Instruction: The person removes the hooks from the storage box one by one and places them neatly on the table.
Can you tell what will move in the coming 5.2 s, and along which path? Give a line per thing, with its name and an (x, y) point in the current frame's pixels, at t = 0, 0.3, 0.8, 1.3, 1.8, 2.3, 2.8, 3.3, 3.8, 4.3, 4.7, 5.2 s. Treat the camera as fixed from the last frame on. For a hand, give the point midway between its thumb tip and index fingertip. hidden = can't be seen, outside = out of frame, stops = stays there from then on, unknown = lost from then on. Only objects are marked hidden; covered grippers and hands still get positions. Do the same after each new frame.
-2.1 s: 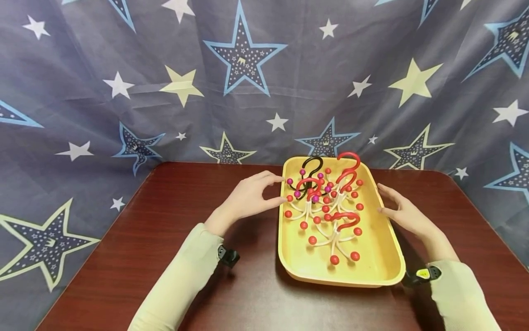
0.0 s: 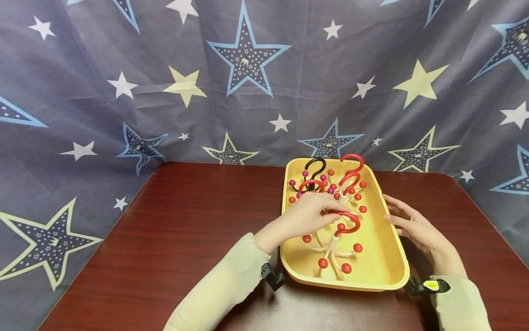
white multi-prong hanger with red hook: (335, 240) (328, 227) (303, 201) (279, 187) (261, 178) (258, 177) (259, 181) stops
left hand: (339, 213) (328, 201) (297, 173) (268, 159) (247, 152) (245, 155) (247, 159) (251, 160) (280, 162) (303, 180) (304, 182) (302, 173)

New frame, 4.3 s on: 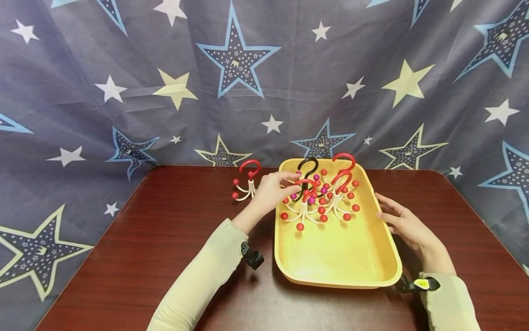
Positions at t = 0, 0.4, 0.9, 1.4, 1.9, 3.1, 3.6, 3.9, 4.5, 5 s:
white multi-prong hanger with red hook: (304, 206) (305, 206) (303, 198) (287, 187) (254, 183) (214, 178) (216, 182) stops
left hand: (295, 181) (297, 183) (294, 174) (275, 161) (243, 158) (198, 155) (200, 160) (201, 159) (234, 150) (280, 156)

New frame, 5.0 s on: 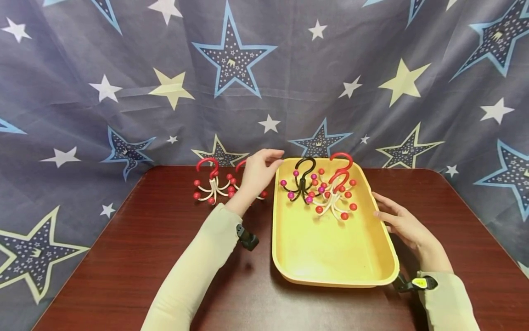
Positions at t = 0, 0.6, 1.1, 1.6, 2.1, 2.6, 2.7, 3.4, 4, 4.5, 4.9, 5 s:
white multi-prong hanger with red hook: (335, 195) (335, 195) (335, 195) (334, 195) (335, 193) (325, 191) (320, 191) (272, 192) (248, 202) (242, 207) stops
left hand: (277, 156) (319, 169) (332, 175) (331, 174) (329, 169) (317, 167) (311, 166) (257, 168) (232, 179) (226, 187) (229, 192) (229, 192)

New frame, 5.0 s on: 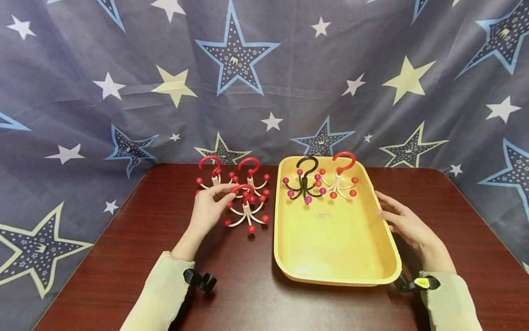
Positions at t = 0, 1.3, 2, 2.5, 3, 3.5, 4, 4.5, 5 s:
black multi-prong hanger with magenta balls: (304, 181) (304, 181) (304, 181) (305, 183) (306, 177) (296, 169) (262, 164) (227, 170) (206, 186)
left hand: (231, 190) (293, 159) (304, 158) (301, 160) (300, 152) (285, 139) (246, 130) (209, 135) (189, 156)

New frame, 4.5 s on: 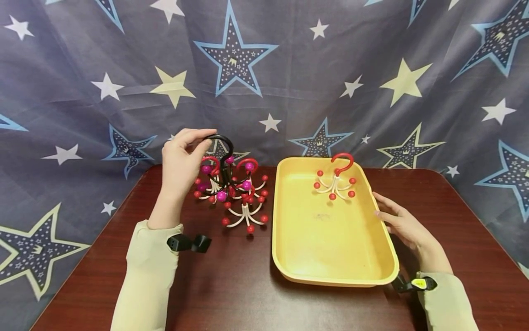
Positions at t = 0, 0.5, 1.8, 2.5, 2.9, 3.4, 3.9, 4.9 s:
black multi-prong hanger with magenta balls: (226, 170) (204, 186) (204, 204) stops
left hand: (208, 136) (188, 157) (189, 179) (232, 160) (263, 157) (301, 156) (323, 157) (334, 158)

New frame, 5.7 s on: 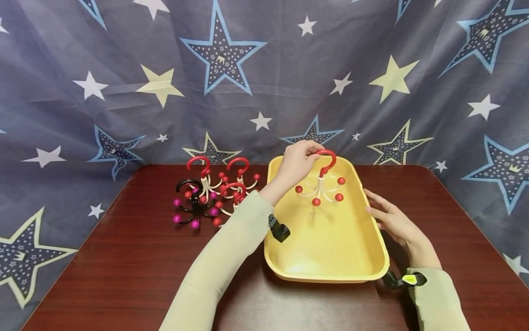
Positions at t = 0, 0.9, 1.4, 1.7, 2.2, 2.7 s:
white multi-prong hanger with red hook: (321, 178) (280, 196) (252, 209) (234, 217) (208, 228) (198, 232)
left hand: (316, 152) (270, 165) (239, 179) (218, 189) (190, 200) (179, 205)

